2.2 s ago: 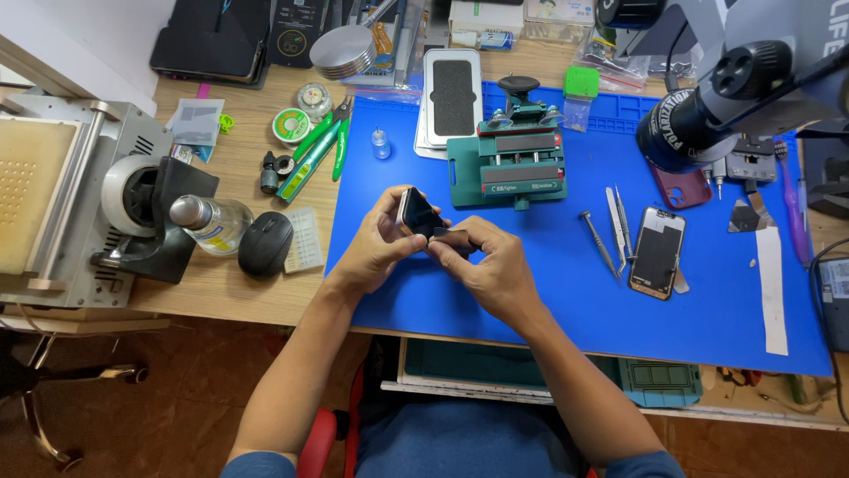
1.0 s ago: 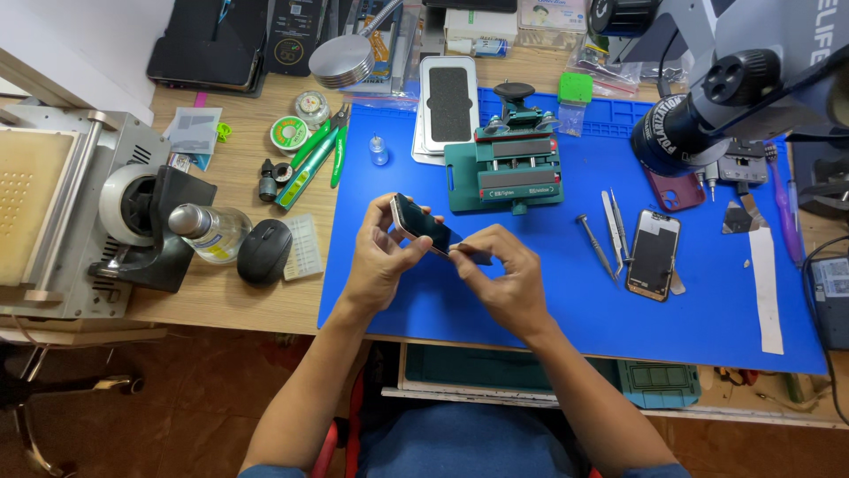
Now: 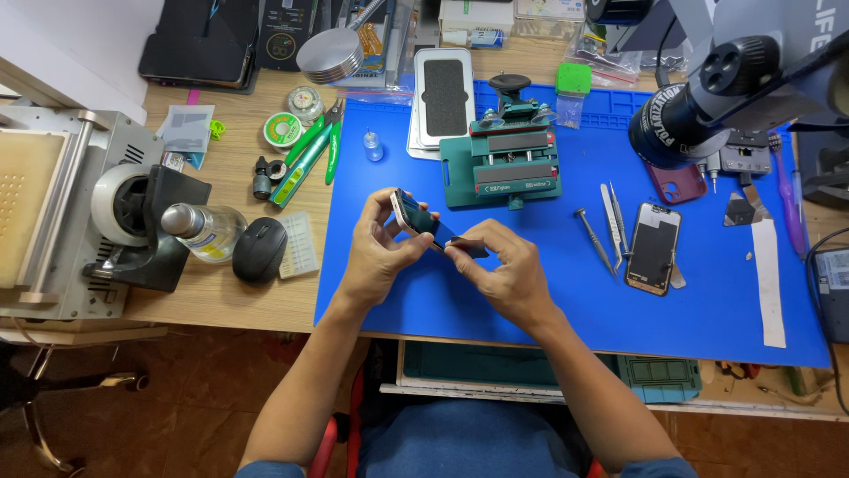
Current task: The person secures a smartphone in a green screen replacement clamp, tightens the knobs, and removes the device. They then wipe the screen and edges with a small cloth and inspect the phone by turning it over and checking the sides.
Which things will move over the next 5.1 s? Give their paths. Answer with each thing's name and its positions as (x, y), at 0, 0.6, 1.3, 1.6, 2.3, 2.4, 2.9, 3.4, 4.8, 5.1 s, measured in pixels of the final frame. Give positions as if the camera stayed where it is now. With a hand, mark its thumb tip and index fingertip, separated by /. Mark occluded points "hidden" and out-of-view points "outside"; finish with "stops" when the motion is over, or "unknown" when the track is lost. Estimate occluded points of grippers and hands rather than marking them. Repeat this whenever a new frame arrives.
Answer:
small thin grey wiping piece: (470, 248) (458, 268) (490, 248) (508, 245) (472, 248) (472, 248) (457, 269) (482, 257) (457, 280) (479, 267)
left hand: (433, 238)/(408, 197) (438, 233)/(405, 200) (422, 235)/(399, 196) (413, 235)/(387, 190) (430, 234)/(410, 201) (430, 233)/(410, 201) (432, 230)/(406, 203) (428, 230)/(407, 202) (431, 234)/(406, 207) (423, 232)/(402, 206)
right hand: (447, 251)/(451, 250) (447, 253)/(453, 258) (468, 253)/(468, 247) (490, 255)/(495, 224) (452, 253)/(451, 254) (452, 254)/(452, 256) (450, 265)/(460, 272) (463, 258)/(466, 262) (451, 278)/(457, 276) (471, 271)/(473, 260)

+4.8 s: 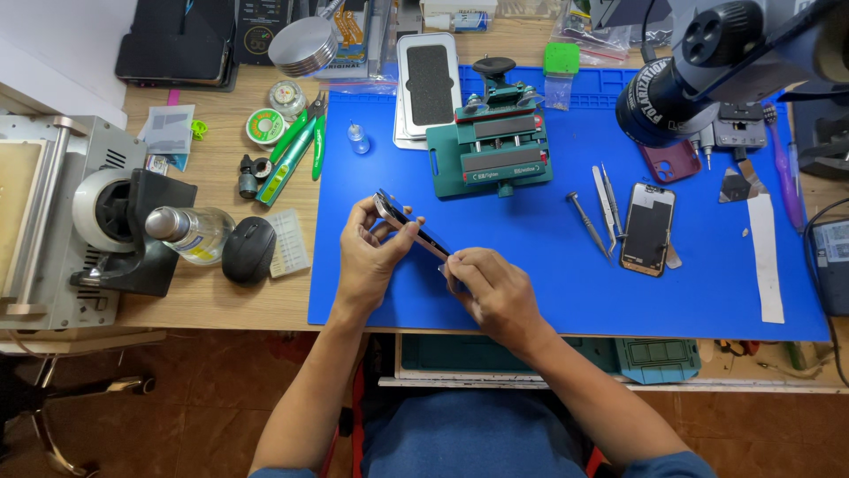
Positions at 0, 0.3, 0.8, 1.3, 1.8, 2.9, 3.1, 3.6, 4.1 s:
smartphone with pale pink back: (414, 230) (414, 228) (442, 239) (463, 256) (471, 247) (470, 253) (469, 255) (466, 261) (464, 267)
small thin grey wiping piece: (447, 272) (468, 258) (507, 232) stops
left hand: (419, 226)/(393, 199) (411, 225)/(388, 200) (468, 280)/(468, 265) (467, 302)/(497, 303) (455, 268)/(437, 190) (471, 281)/(467, 206) (468, 279)/(464, 205) (448, 278)/(462, 211) (444, 286)/(460, 214)
right hand: (442, 270)/(447, 268) (460, 262)/(461, 251) (519, 274)/(465, 253) (474, 272)/(445, 255) (456, 293)/(469, 224) (473, 300)/(472, 244) (471, 302)/(468, 246) (466, 312)/(463, 258) (467, 314)/(462, 261)

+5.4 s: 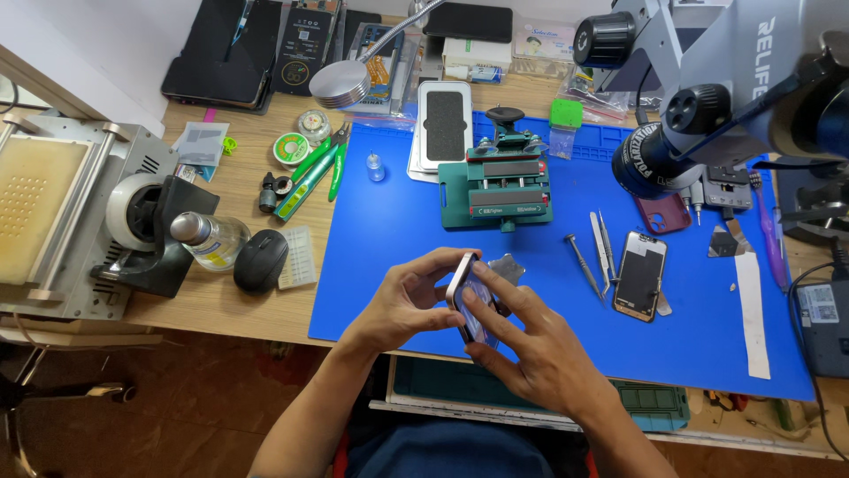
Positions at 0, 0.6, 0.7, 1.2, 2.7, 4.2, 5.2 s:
smartphone with pale pink back: (474, 300) (469, 293) (466, 290) (465, 291) (466, 267) (451, 262) (444, 254)
left hand: (461, 319)/(476, 255) (452, 300)/(460, 241) (454, 309)/(460, 245) (456, 318)/(462, 247) (441, 254)/(448, 231) (419, 240)/(432, 245) (399, 233)/(415, 233)
right hand: (469, 349)/(464, 297) (462, 332)/(456, 276) (463, 336)/(458, 286) (465, 336)/(462, 294) (454, 293)/(435, 259) (448, 282)/(422, 268) (544, 258)/(521, 235)

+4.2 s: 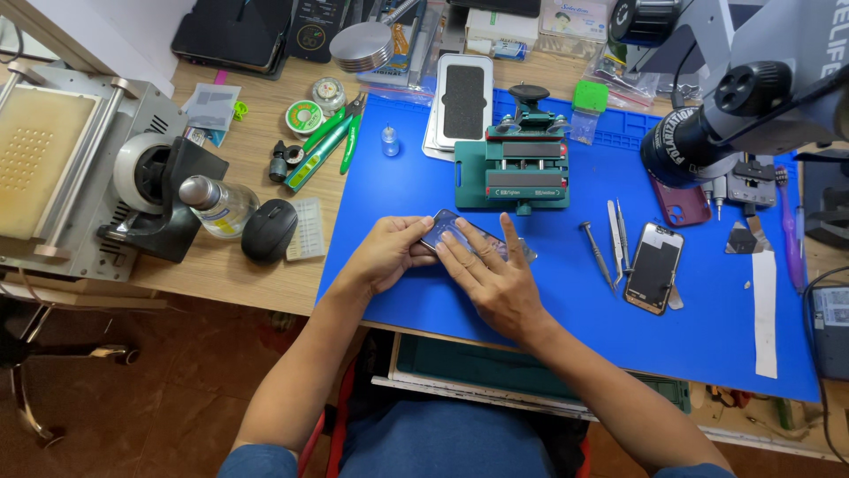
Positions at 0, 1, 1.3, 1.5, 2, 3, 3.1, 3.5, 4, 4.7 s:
smartphone with pale pink back: (464, 242) (457, 233) (471, 261) (470, 263) (457, 247) (445, 236) (450, 238) (454, 240) (464, 245) (448, 248)
left hand: (432, 218)/(445, 225) (413, 209)/(429, 210) (432, 231)/(449, 222) (430, 236)/(452, 225) (405, 219)/(426, 208) (405, 212)/(420, 218) (408, 213)/(422, 219) (409, 216)/(430, 218) (465, 263)/(437, 205) (470, 268)/(426, 217)
right hand: (462, 262)/(436, 246) (565, 242)/(541, 217) (499, 241)/(487, 232) (474, 244)/(473, 245) (493, 248)/(481, 238) (483, 268)/(488, 244) (481, 267)/(474, 253) (496, 272)/(477, 260) (492, 276)/(493, 269) (453, 269)/(464, 255)

